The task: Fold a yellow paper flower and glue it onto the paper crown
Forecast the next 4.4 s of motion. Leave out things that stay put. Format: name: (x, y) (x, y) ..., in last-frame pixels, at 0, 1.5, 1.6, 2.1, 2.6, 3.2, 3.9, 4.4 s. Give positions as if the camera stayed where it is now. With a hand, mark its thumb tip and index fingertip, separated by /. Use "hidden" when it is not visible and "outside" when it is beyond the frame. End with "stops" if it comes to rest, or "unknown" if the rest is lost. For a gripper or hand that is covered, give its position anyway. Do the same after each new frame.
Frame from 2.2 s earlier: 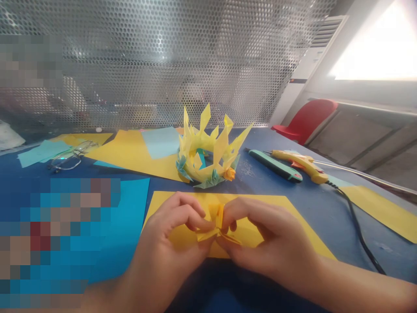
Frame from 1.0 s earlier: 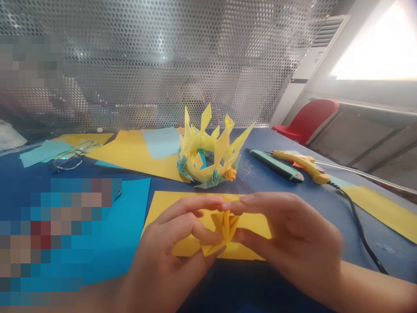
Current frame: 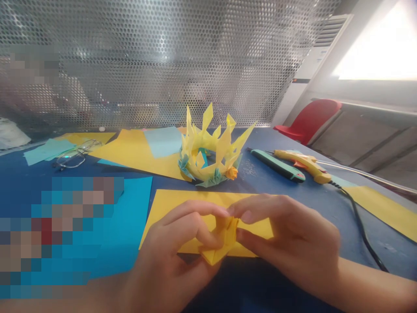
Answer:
small folded yellow paper flower: (223, 237) (218, 235) (218, 235) (216, 221) (213, 209) (211, 200) (215, 214) (218, 223)
left hand: (210, 239)/(212, 260) (211, 230)/(217, 230) (210, 231)/(215, 236) (213, 225)/(210, 238) (214, 201)/(206, 194) (196, 195)/(197, 176) (215, 213)/(214, 215) (210, 211)/(215, 217)
right hand: (232, 230)/(244, 226) (228, 223)/(232, 229) (229, 224)/(233, 229) (214, 224)/(215, 226) (218, 213)/(221, 201) (218, 212)/(214, 213) (221, 209)/(220, 217) (225, 213)/(223, 222)

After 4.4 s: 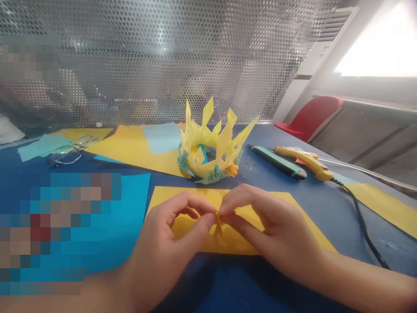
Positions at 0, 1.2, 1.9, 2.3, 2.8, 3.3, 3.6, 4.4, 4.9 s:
small folded yellow paper flower: (218, 222) (217, 220) (215, 216) (216, 227) (218, 223) (213, 214) (211, 212) (211, 209) (214, 215)
left hand: (210, 208)/(215, 215) (221, 226)/(226, 227) (217, 213)/(217, 213) (198, 227)/(213, 224) (210, 197)/(208, 186) (225, 217)/(207, 210) (229, 216)/(215, 212) (221, 208)/(219, 195) (222, 208)/(226, 214)
right hand: (226, 211)/(224, 220) (222, 212)/(225, 214) (213, 213)/(225, 219) (236, 212)/(220, 226) (240, 212)/(231, 234) (225, 215)/(226, 211) (219, 214)/(228, 211) (225, 207)/(219, 190) (228, 209)/(213, 204)

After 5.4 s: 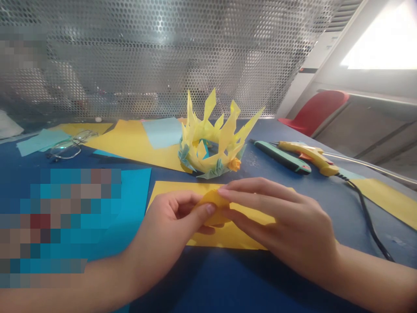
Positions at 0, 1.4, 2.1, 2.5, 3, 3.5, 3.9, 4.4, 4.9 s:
small folded yellow paper flower: (216, 207) (221, 219) (223, 227) (209, 213) (211, 209) (214, 208) (214, 207) (214, 210) (215, 215)
left hand: (225, 198)/(230, 199) (226, 201)/(230, 227) (233, 208)/(222, 220) (210, 191)/(198, 202) (208, 188)/(194, 205) (222, 209)/(199, 208) (232, 221)/(222, 206) (227, 218)/(220, 214) (225, 216)/(207, 217)
right hand: (230, 205)/(216, 197) (232, 210)/(229, 218) (235, 207)/(241, 212) (224, 218)/(216, 218) (226, 219)/(221, 225) (227, 207)/(232, 216) (224, 206)/(230, 217) (224, 211)/(230, 218) (228, 211)/(231, 218)

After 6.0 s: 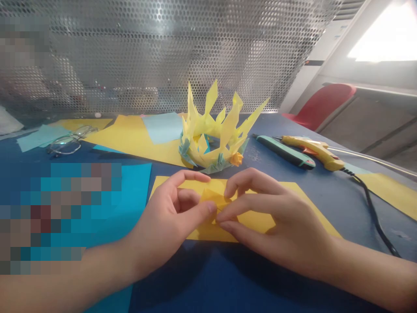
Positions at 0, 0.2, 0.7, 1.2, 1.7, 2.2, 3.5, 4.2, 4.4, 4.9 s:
small folded yellow paper flower: (213, 205) (213, 205) (217, 204) (215, 198) (226, 204) (229, 212) (226, 215) stops
left hand: (220, 196)/(208, 184) (223, 198)/(214, 192) (236, 207)/(223, 190) (227, 201)/(208, 175) (207, 214)/(224, 195) (222, 210)/(231, 219) (214, 197)/(209, 229) (233, 209)/(243, 212) (225, 200)/(244, 212) (225, 190)/(247, 206)
right hand: (224, 215)/(223, 222) (223, 213)/(220, 218) (225, 207)/(230, 205) (220, 204)/(218, 186) (222, 210)/(228, 191) (236, 204)/(233, 200) (231, 210)/(228, 210) (231, 202)/(231, 209) (233, 207)/(229, 215) (232, 201)/(226, 212)

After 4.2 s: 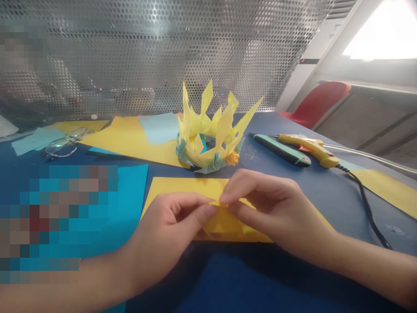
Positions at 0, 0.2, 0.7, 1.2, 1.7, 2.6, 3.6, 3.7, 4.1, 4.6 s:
small folded yellow paper flower: (219, 214) (218, 214) (217, 212) (213, 211) (211, 201) (216, 201) (210, 195) (210, 193) (210, 194) (211, 199)
left hand: (227, 207)/(237, 210) (219, 199)/(237, 211) (218, 189)/(239, 204) (216, 191)/(228, 211) (220, 196)/(220, 208) (221, 193)/(235, 199) (210, 185)/(201, 188) (211, 188)/(201, 188) (215, 200)/(201, 205) (227, 203)/(202, 210)
right hand: (225, 201)/(224, 208) (227, 205)/(222, 214) (226, 200)/(219, 211) (222, 204)/(217, 217) (220, 209)/(217, 219) (220, 195)/(214, 198) (222, 205)/(218, 212) (219, 206)/(219, 211) (216, 202)/(223, 210) (223, 201)/(225, 211)

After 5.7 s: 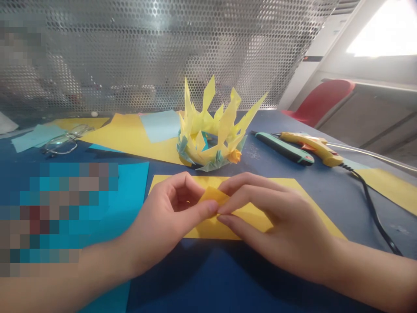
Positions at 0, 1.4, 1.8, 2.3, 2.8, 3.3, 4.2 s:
small folded yellow paper flower: (214, 199) (212, 201) (209, 190) (211, 193) (215, 196) (229, 216) (234, 232)
left hand: (223, 199)/(198, 206) (220, 207)/(211, 199) (228, 220)/(217, 186) (227, 201)/(215, 202) (233, 206)/(220, 235) (248, 233)/(225, 263) (241, 241)/(248, 281)
right hand: (223, 207)/(223, 218) (220, 208)/(223, 210) (224, 197)/(218, 201) (220, 202)/(219, 206) (217, 207)/(220, 209) (228, 229)/(249, 249) (230, 240)/(262, 261)

